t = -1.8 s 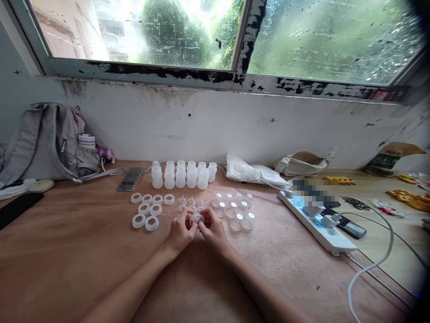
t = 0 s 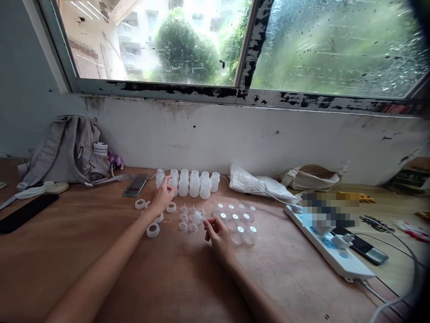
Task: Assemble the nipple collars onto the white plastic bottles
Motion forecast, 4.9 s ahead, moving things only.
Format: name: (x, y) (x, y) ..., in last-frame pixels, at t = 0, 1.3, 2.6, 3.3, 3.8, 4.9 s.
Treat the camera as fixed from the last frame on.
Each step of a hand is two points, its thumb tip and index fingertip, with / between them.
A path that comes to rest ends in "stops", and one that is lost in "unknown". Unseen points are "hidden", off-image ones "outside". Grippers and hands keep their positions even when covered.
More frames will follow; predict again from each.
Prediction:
white plastic bottle: (173, 185) (170, 216) (185, 227) stops
collar with clear nipple: (198, 218) (201, 220) (200, 221) (199, 225) (198, 227) (199, 223)
left hand: (176, 187)/(174, 181) (174, 217)/(168, 205) (187, 234)/(191, 215) (186, 238)/(192, 219) (187, 240)/(193, 221) (189, 236)/(192, 218)
right hand: (205, 221)/(206, 227) (210, 220)/(209, 220) (208, 219)/(207, 220) (208, 220)/(211, 231) (206, 222)/(212, 234) (206, 220)/(204, 224)

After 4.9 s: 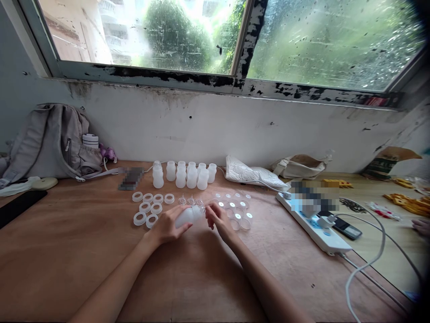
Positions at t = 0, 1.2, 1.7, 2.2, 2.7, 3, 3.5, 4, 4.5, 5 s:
white plastic bottle: (187, 217) (199, 227) (188, 212) (193, 217) (193, 218) (196, 230) (192, 233) (191, 236) (192, 237) (190, 211)
collar with clear nipple: (200, 212) (209, 217) (199, 207) (204, 210) (205, 213) (209, 230) (206, 234) (204, 236) (204, 238) (201, 201)
clear dome cap: hidden hidden (218, 210) (212, 208) (210, 211) (217, 231) (213, 234) (211, 238) (211, 239) (204, 198)
left hand: (190, 224)/(193, 207) (205, 234)/(202, 217) (192, 219)/(186, 206) (195, 225)/(191, 209) (196, 227)/(194, 211) (194, 237)/(199, 222) (191, 239)/(198, 224) (188, 242)/(196, 229) (189, 243)/(196, 229) (192, 220)/(189, 206)
right hand: (207, 208)/(204, 212) (203, 214)/(202, 213) (220, 205)/(219, 201) (216, 204)/(215, 201) (214, 205)/(213, 209) (221, 199)/(211, 213) (210, 204)/(203, 222) (206, 209)/(201, 227) (204, 210)/(202, 228) (217, 203)/(209, 210)

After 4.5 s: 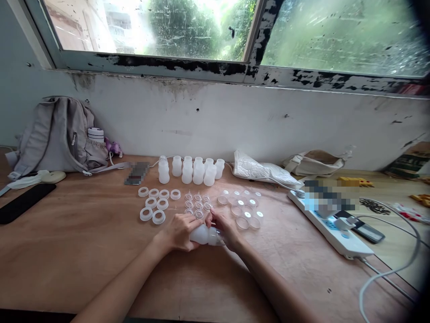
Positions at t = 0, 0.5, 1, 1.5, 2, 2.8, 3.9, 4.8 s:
white plastic bottle: (200, 235) (197, 208) (177, 192) (183, 204) (190, 216) (175, 171) stops
collar with clear nipple: (213, 237) (209, 199) (176, 178) (181, 188) (192, 202) (176, 157) hidden (176, 161)
clear dome cap: (220, 238) (213, 195) (175, 174) (181, 183) (192, 198) hidden hidden (176, 159)
left hand: (197, 241)/(204, 227) (200, 218)/(197, 203) (184, 199)/(178, 189) (189, 210)/(184, 195) (195, 213)/(189, 189) (183, 155)/(179, 153) (183, 165)/(184, 162) (188, 213)/(187, 217)
right hand: (213, 208)/(211, 227) (226, 201)/(218, 208) (221, 202)/(215, 209) (216, 204)/(213, 209) (217, 203)/(213, 209) (217, 202)/(213, 209) (215, 203)/(213, 210) (212, 206)/(211, 213)

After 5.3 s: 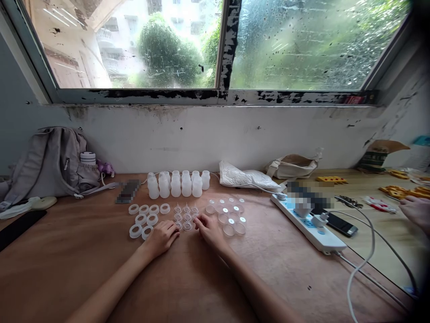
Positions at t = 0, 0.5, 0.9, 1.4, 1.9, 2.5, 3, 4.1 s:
white collar ring: (146, 233) (148, 233) (164, 218) (184, 223) (184, 222) (183, 227) (186, 227) (189, 230)
clear silicone nipple: (187, 226) (187, 226) (187, 225) (192, 219) (187, 222) (186, 226) stops
left hand: (178, 233)/(179, 232) (153, 234)/(153, 225) (170, 221)/(170, 208) (187, 229)/(185, 216) (189, 230)/(185, 217) (190, 233)/(189, 218) (188, 235)/(187, 220) (187, 225)/(188, 226)
right hand: (196, 218)/(196, 225) (193, 224)/(193, 227) (189, 228)/(187, 223) (194, 222)/(194, 215) (190, 228)/(189, 216) (191, 224)/(189, 219) (193, 224)/(190, 219) (191, 225)/(189, 226)

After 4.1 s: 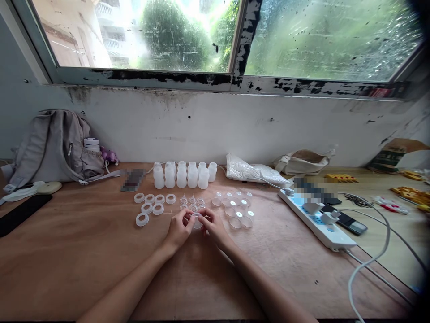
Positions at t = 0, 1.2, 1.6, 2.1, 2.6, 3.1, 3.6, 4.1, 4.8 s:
white collar ring: (197, 221) (197, 215) (196, 215) (196, 213) (196, 214) (196, 218) (191, 214) (193, 217) (196, 211)
left hand: (195, 216)/(195, 217) (196, 218)/(195, 213) (194, 218)/(194, 213) (194, 218)/(194, 213) (194, 218)/(193, 214) (195, 216)/(194, 215) (191, 212)/(193, 209) (192, 211)/(195, 211) (199, 210)/(198, 204)
right hand: (198, 216)/(197, 217) (200, 215)/(199, 212) (198, 217)/(198, 213) (199, 216)/(198, 213) (200, 217)/(198, 213) (199, 215)/(198, 216) (202, 211)/(200, 203) (199, 212)/(198, 215) (205, 209)/(206, 215)

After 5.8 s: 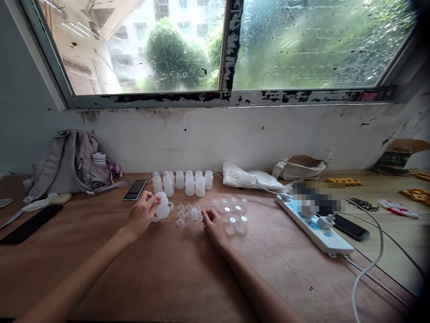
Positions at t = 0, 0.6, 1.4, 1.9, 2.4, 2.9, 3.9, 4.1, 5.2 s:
white plastic bottle: (162, 206) (174, 212) (181, 226) (182, 227) (181, 228) (180, 237) (183, 245) (182, 248) (172, 217)
white collar ring: (195, 214) (199, 211) (193, 219) (193, 221) (193, 221) (192, 223) (193, 227) (192, 231) (173, 204)
clear silicone nipple: (199, 214) (203, 212) (197, 216) (198, 219) (197, 219) (196, 218) (196, 220) (195, 223) (174, 196)
left hand: (159, 200)/(161, 200) (180, 217)/(174, 202) (184, 232)/(185, 218) (186, 233)/(186, 220) (185, 234)/(186, 220) (186, 227)/(190, 223) (188, 232)/(200, 238) (188, 239)/(201, 245) (180, 218)/(177, 212)
right hand: (203, 211)/(203, 216) (207, 209)/(207, 211) (201, 213)/(199, 213) (200, 213)/(203, 220) (201, 214)/(206, 224) (198, 215)/(194, 212) (195, 219)/(189, 217) (193, 222)/(185, 217) (195, 193)/(196, 188)

